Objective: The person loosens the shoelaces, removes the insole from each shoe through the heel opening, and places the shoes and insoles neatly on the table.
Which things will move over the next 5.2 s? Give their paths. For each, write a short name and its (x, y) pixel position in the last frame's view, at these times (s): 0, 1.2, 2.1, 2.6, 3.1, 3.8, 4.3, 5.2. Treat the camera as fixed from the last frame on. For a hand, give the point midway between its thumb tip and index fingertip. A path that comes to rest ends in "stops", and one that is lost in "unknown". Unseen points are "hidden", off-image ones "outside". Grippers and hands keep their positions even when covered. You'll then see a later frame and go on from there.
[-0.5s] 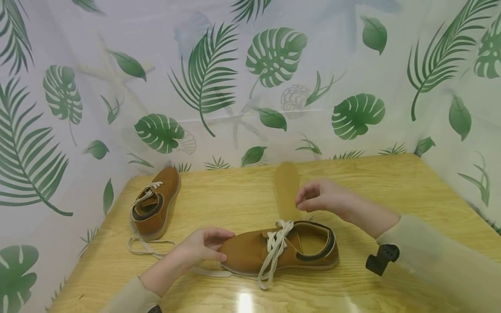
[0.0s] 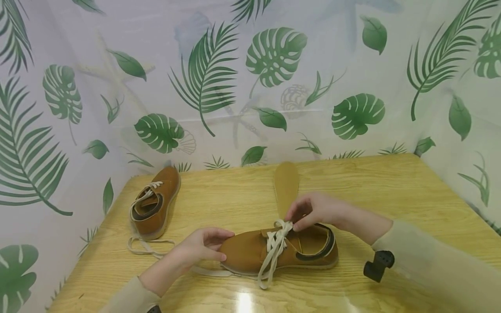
white shoelace: (277, 242) (280, 238) (282, 234) (285, 232) (285, 231) (290, 231) stops
right hand: (295, 220) (298, 210) (301, 201) (309, 201) (311, 204) (323, 196) (329, 187) (344, 171)

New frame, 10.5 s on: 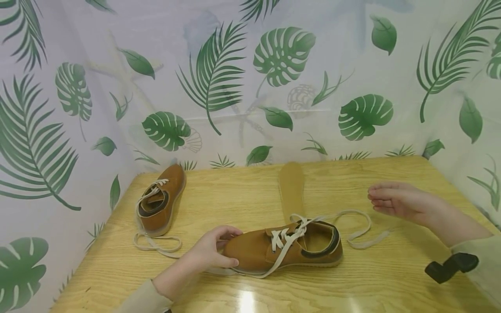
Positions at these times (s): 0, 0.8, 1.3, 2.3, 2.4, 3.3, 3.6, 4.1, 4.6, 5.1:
white shoelace: (301, 228) (301, 228) (301, 228) (301, 228) (301, 228) (292, 239) (290, 239) (289, 240) (297, 241) (298, 240)
right hand: (367, 190) (349, 191) (337, 196) (311, 211) (309, 213) (298, 231) (296, 234) (296, 234) (303, 231) (305, 232)

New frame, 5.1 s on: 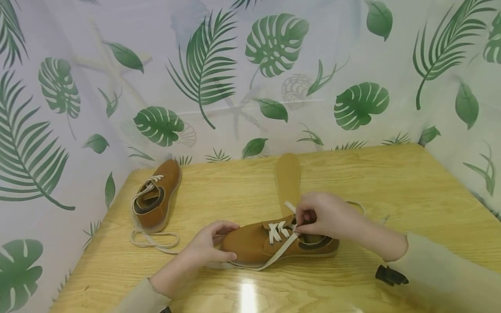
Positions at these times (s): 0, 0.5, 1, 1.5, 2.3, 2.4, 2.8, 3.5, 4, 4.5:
right hand: (301, 225) (299, 226) (300, 225) (302, 225) (302, 223) (301, 221) (301, 218) (298, 216) (298, 217) (298, 210)

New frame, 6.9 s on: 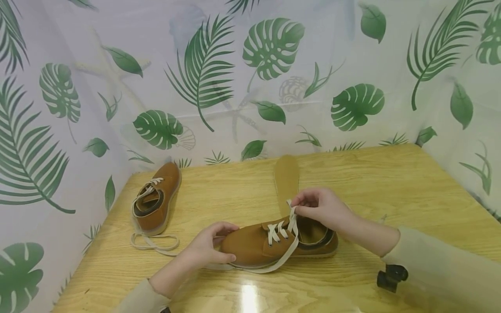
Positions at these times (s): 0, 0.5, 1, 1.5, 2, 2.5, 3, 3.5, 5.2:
white shoelace: (293, 224) (293, 222) (295, 222) (295, 219) (295, 216) (297, 213) (299, 213) (296, 216) hidden
right hand: (296, 205) (298, 203) (298, 203) (305, 190) (317, 176) (325, 167) (326, 163) (320, 166) unknown

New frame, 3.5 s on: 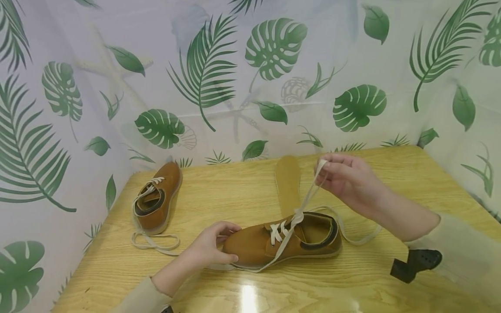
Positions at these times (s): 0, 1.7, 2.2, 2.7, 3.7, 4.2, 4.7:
white shoelace: (298, 217) hidden hidden (316, 214) stops

